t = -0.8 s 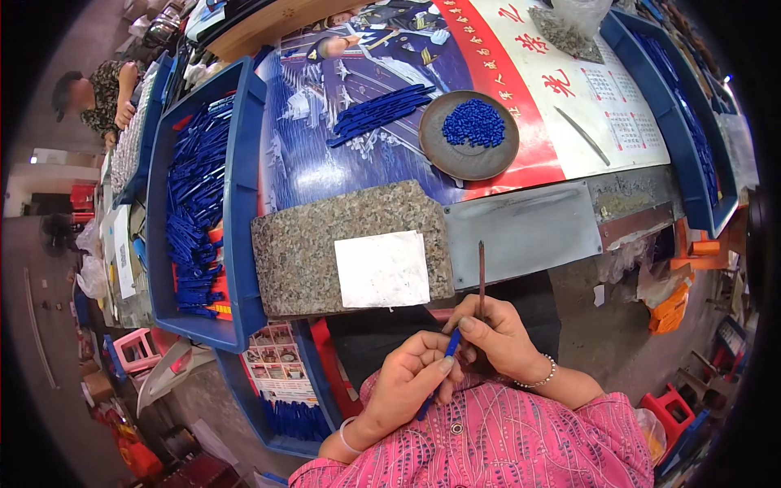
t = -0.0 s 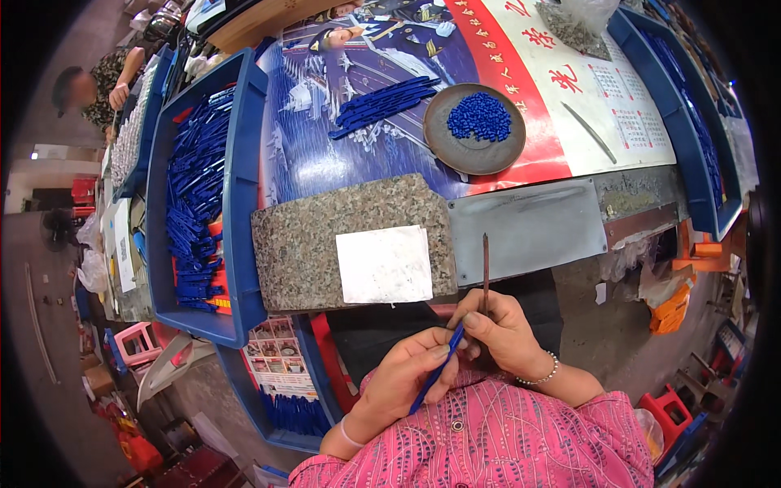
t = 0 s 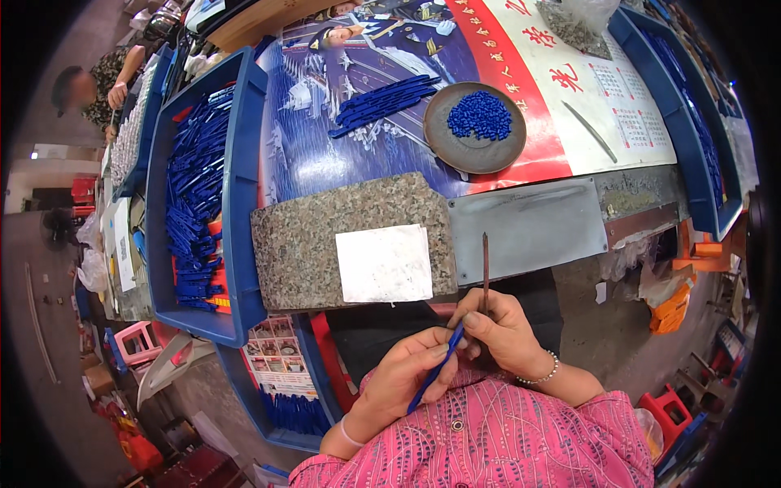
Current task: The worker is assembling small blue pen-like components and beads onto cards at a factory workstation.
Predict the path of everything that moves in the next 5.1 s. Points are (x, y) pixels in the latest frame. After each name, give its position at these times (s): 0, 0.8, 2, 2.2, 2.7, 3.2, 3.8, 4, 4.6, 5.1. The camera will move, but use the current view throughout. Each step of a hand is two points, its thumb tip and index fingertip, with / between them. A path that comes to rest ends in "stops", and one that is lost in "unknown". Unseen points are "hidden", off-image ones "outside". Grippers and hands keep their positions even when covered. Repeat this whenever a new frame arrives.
blue plastic pen-like piece: (437, 368) (436, 381) (280, 424) hidden hidden hidden hidden hidden hidden hidden
thin metal hand tool: (486, 281) (472, 286) (385, 358) (376, 363) (368, 371) (463, 326) (429, 354) (428, 357) (539, 236) (548, 185)
blue plastic pen-like piece: hidden hidden hidden hidden hidden hidden hidden hidden (477, 320) (415, 300)
left hand: (444, 343)/(463, 344) (439, 350)/(463, 352) (285, 418)/(282, 420) (297, 424)/(294, 425) (272, 400)/(266, 395) (362, 110)/(352, 98) (361, 114)/(361, 109) (349, 116)/(349, 113) (435, 371)/(445, 352) (407, 343)/(414, 325)
right hand: (465, 315)/(462, 324) (455, 326)/(454, 333) (388, 382)/(391, 372) (385, 381)/(386, 372) (386, 384)/(384, 372) (444, 358)/(442, 350) (432, 375)/(428, 363) (430, 379)/(426, 366) (485, 316)/(471, 286) (506, 219)/(494, 211)

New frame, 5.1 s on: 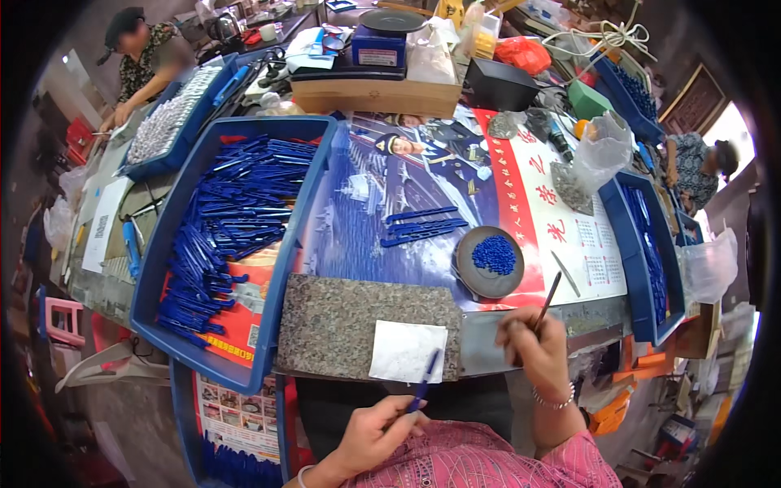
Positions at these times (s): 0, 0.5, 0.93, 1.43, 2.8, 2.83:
thin metal hand tool: (543, 311) (490, 254) (508, 270) (509, 311) (484, 381) (479, 386)
blue plastic pen-like piece: (423, 383) (408, 372) (411, 371) (435, 357) (433, 347) (434, 347)
small blue bead: hidden hidden hidden (491, 352) (437, 387) (436, 387)
left hand: (413, 416)/(419, 403) (405, 417)/(414, 401) (407, 416)/(415, 398) (425, 405)/(438, 387) (428, 395)/(432, 380) (427, 395)/(431, 379)
right hand: (511, 330)/(502, 324) (503, 274)/(506, 267) (511, 270)/(517, 270) (498, 348)/(489, 344) (449, 389)/(445, 378) (447, 391)/(443, 377)

